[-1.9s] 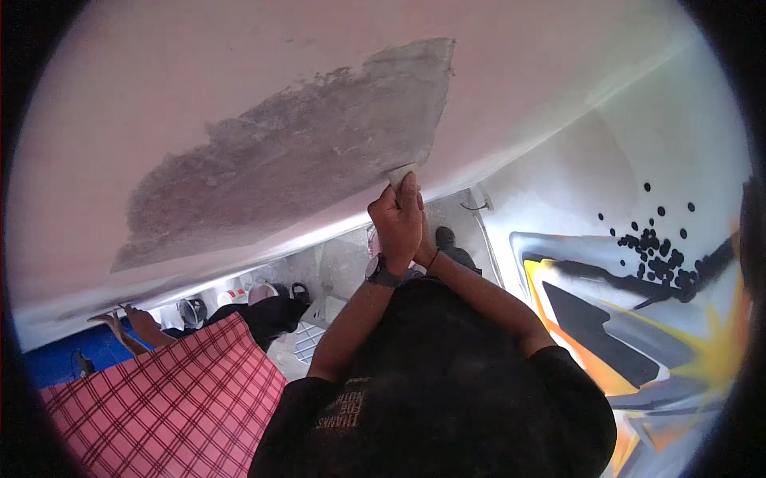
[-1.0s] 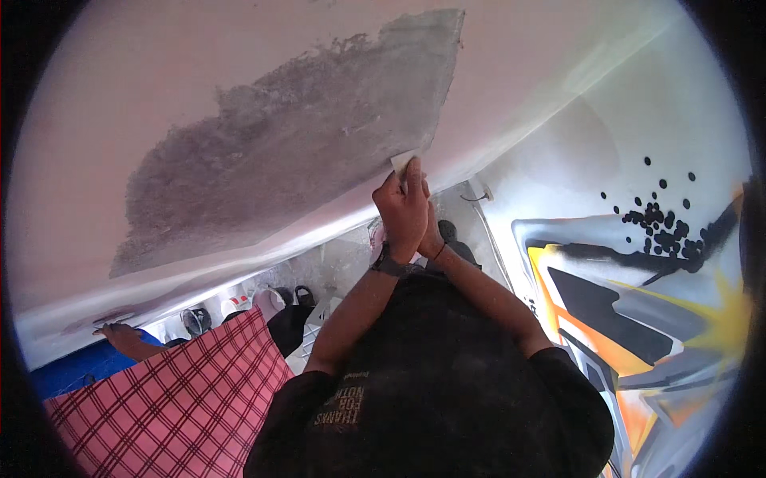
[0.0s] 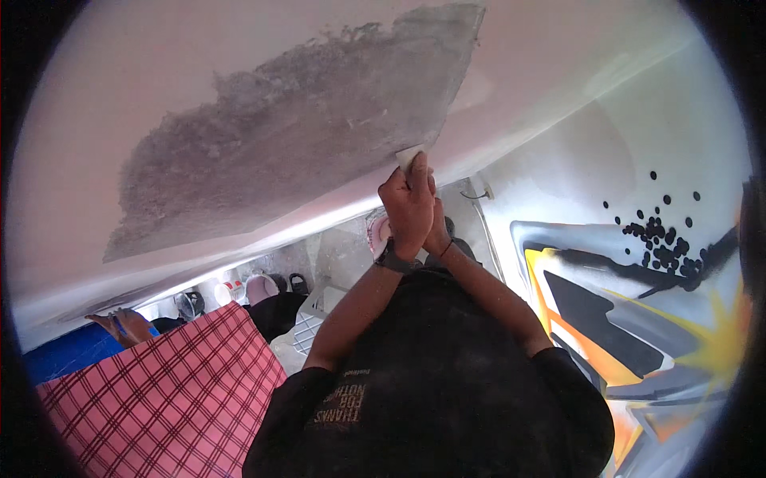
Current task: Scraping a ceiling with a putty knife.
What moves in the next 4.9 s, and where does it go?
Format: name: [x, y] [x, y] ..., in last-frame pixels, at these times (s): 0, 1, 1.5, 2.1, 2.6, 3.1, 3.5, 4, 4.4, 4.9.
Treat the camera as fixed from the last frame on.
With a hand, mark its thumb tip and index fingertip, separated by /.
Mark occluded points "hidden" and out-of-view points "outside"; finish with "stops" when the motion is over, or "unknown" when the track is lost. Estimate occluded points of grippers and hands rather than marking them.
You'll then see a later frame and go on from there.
right hand: [397, 208]/[400, 201] [407, 207]/[412, 203] [405, 209]/[411, 210] stops

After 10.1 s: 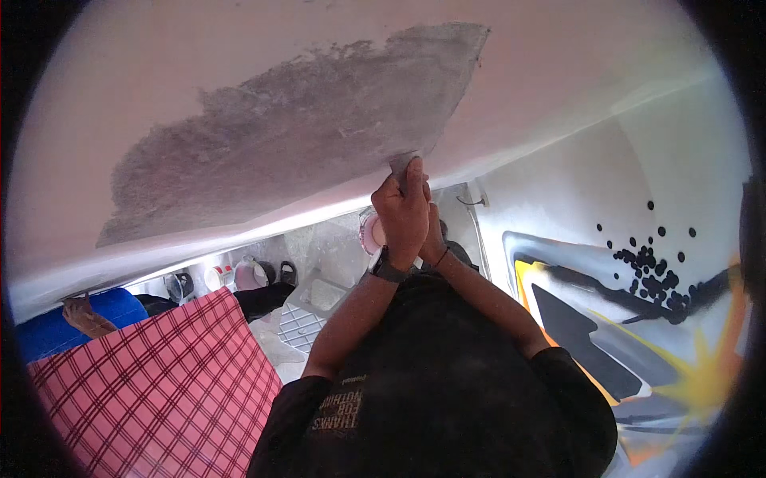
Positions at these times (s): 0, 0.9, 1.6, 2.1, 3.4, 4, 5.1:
metal putty knife: [403, 166] [403, 159] [416, 167] [426, 165] [490, 140] [459, 157] [510, 161]
left hand: [418, 162]/[426, 188] [416, 163]/[423, 185] [429, 164]/[435, 186] [439, 166]/[444, 188] [495, 164]/[500, 179] [467, 168]/[475, 187] [516, 160]/[530, 187]
right hand: [392, 212]/[398, 206] [389, 214]/[396, 203] [400, 212]/[409, 196] [406, 218]/[413, 207] [480, 198]/[468, 180] [464, 199]/[458, 185] [522, 213]/[502, 240]

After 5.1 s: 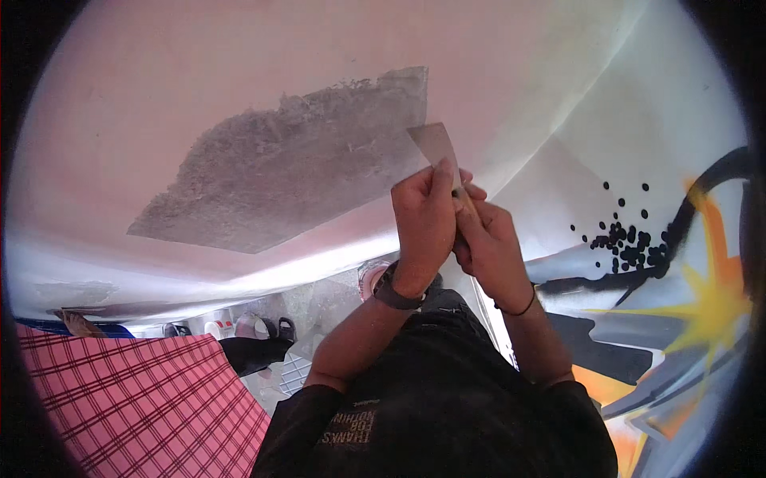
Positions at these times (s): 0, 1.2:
metal putty knife: [443, 161] [440, 255]
left hand: [447, 159]/[468, 182] [393, 268]/[399, 268]
right hand: [460, 200]/[451, 229] [429, 263]/[435, 271]

